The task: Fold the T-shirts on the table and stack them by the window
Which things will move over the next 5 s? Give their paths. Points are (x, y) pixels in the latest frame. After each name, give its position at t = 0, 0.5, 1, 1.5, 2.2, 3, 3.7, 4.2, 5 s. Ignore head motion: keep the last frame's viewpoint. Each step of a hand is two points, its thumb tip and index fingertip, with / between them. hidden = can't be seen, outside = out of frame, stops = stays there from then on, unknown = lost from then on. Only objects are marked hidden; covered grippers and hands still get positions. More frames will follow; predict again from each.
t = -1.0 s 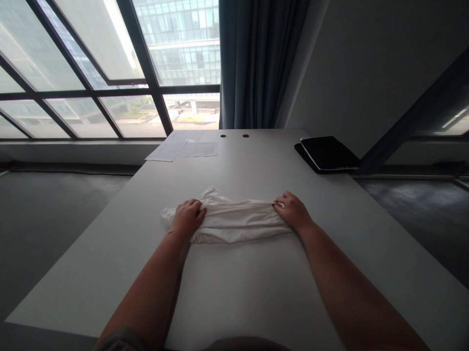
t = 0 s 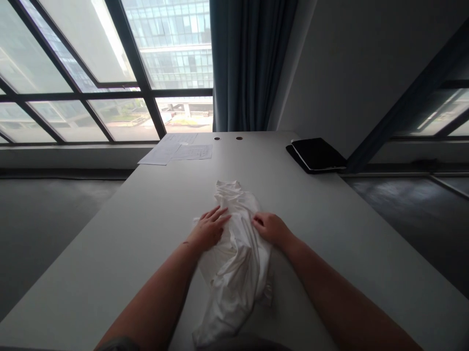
white T-shirt: (234, 255) (246, 238) (236, 233) (234, 226) (246, 278) (238, 253) (239, 252) (236, 247) (235, 240)
left hand: (220, 229)/(231, 218) (227, 234)/(227, 232) (217, 236)/(220, 223) (185, 231)/(190, 224) (160, 226)/(158, 232) (190, 209)/(188, 199) (188, 202)/(185, 195) (218, 188)/(213, 180) (216, 179)/(211, 172)
right hand: (253, 221)/(255, 226) (263, 214)/(259, 214) (249, 257)/(249, 230) (276, 238)/(273, 220) (320, 232)/(315, 234) (282, 211)/(279, 201) (291, 203)/(289, 196) (244, 192)/(245, 182) (249, 179)/(249, 175)

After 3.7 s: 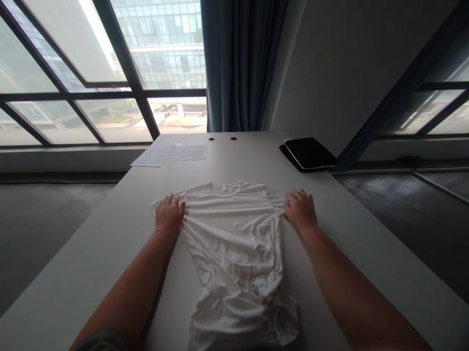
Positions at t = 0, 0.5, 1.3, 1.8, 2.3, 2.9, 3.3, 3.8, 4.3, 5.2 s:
white T-shirt: (236, 252) (233, 247) (232, 241) (233, 239) (230, 237) (229, 236) (232, 242) (227, 237) (226, 234) (225, 231)
left hand: (184, 203)/(180, 197) (213, 189)/(209, 181) (211, 180)/(207, 173) (210, 179)/(204, 173) (213, 179)/(207, 172) (202, 182)/(195, 176) (187, 200)/(181, 192) (186, 190)/(180, 183) (176, 190)/(170, 186) (182, 318)/(187, 300)
right hand: (286, 201)/(284, 194) (239, 191)/(241, 182) (244, 179)/(244, 174) (250, 184)/(249, 177) (234, 178)/(237, 170) (251, 181)/(254, 173) (270, 189)/(273, 182) (267, 183)/(270, 177) (268, 189)/(268, 179) (274, 309)/(264, 287)

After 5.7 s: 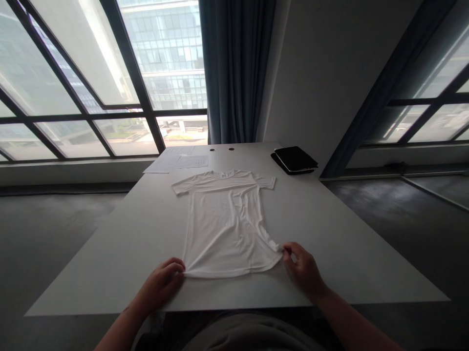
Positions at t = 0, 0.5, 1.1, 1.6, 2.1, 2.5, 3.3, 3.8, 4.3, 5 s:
white T-shirt: (226, 221) (230, 226) (230, 226) (230, 229) (230, 231) (231, 233) (230, 234) (228, 232) (227, 233) (227, 236)
left hand: (181, 273)/(182, 277) (190, 264)/(190, 266) (213, 245)/(212, 231) (203, 249)/(201, 235) (180, 263)/(183, 246) (181, 211)/(178, 203) (180, 189)/(176, 186) (179, 188)/(176, 186) (180, 188)/(177, 187) (179, 188)/(175, 183)
right hand: (284, 250)/(282, 251) (299, 256)/(295, 251) (254, 242)/(251, 227) (268, 241)/(267, 227) (285, 251)/(277, 236) (274, 202)/(274, 195) (271, 187)/(270, 183) (250, 190)/(244, 183) (254, 192)/(251, 190) (268, 182)/(266, 178)

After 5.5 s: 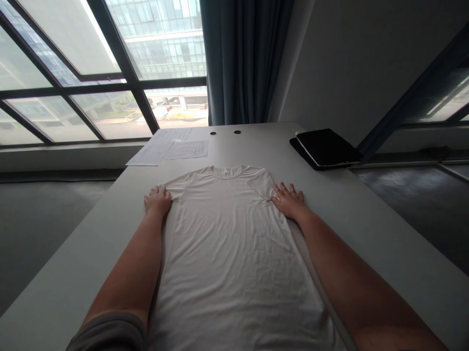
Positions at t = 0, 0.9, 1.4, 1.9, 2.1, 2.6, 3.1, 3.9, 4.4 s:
left hand: (168, 192)/(165, 187) (165, 187)/(160, 177) (210, 190)/(208, 177) (204, 181)/(197, 175) stops
right hand: (271, 197)/(273, 186) (276, 193)/(273, 181) (277, 191)/(273, 185) (265, 197)/(260, 186) (264, 199)/(260, 188) (263, 177)/(259, 170) (264, 175)/(262, 166) (262, 222)/(254, 210) (261, 225)/(253, 211)

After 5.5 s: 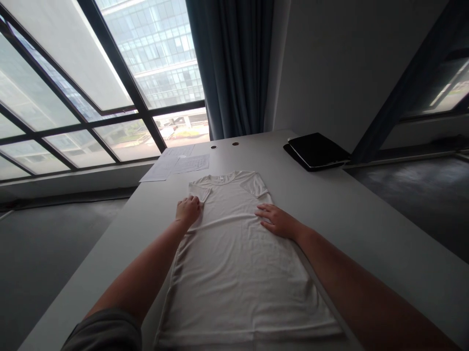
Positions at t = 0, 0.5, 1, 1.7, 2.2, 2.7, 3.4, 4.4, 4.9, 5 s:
white T-shirt: (234, 255) (234, 254) (232, 246) (224, 245) (223, 246) (223, 245) (223, 254) (230, 263) (222, 250) (222, 246)
left hand: (200, 206)/(200, 205) (201, 204)/(203, 204) (190, 191)/(191, 185) (195, 195)/(194, 185) (201, 204)/(205, 204) (196, 227)/(199, 214) (177, 302)/(186, 275) (160, 331)/(164, 315) (153, 334)/(156, 320) (153, 334)/(158, 319)
right hand: (261, 222)/(253, 215) (261, 222)/(253, 214) (238, 210)/(234, 207) (213, 186)/(214, 186) (209, 190)/(207, 190) (203, 194)/(207, 189) (230, 224)/(227, 212) (251, 272)/(248, 254) (184, 195)/(186, 194) (183, 193)/(186, 189)

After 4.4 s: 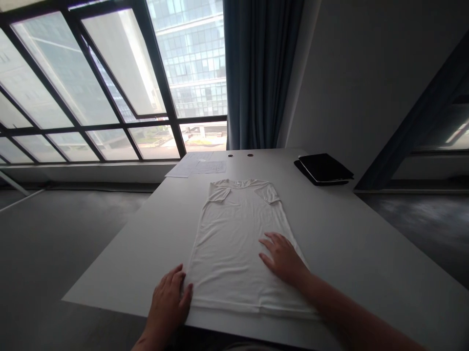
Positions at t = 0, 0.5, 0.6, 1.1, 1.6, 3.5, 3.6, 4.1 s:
white T-shirt: (243, 244) (236, 235) (236, 232) (233, 230) (249, 232) (246, 234) (246, 235) (250, 237)
left hand: (186, 284)/(187, 276) (181, 284)/(183, 276) (181, 285)/(184, 276) (182, 273)/(181, 278) (211, 274)/(213, 273) (217, 289)/(216, 294) (216, 288)/(214, 295) (235, 278)/(232, 279)
right hand: (260, 252)/(258, 240) (206, 190)/(207, 189) (204, 188)/(206, 185) (209, 182)/(207, 182) (233, 177)/(233, 179) (235, 181)/(237, 180) (236, 181)/(237, 180) (262, 183)/(264, 182)

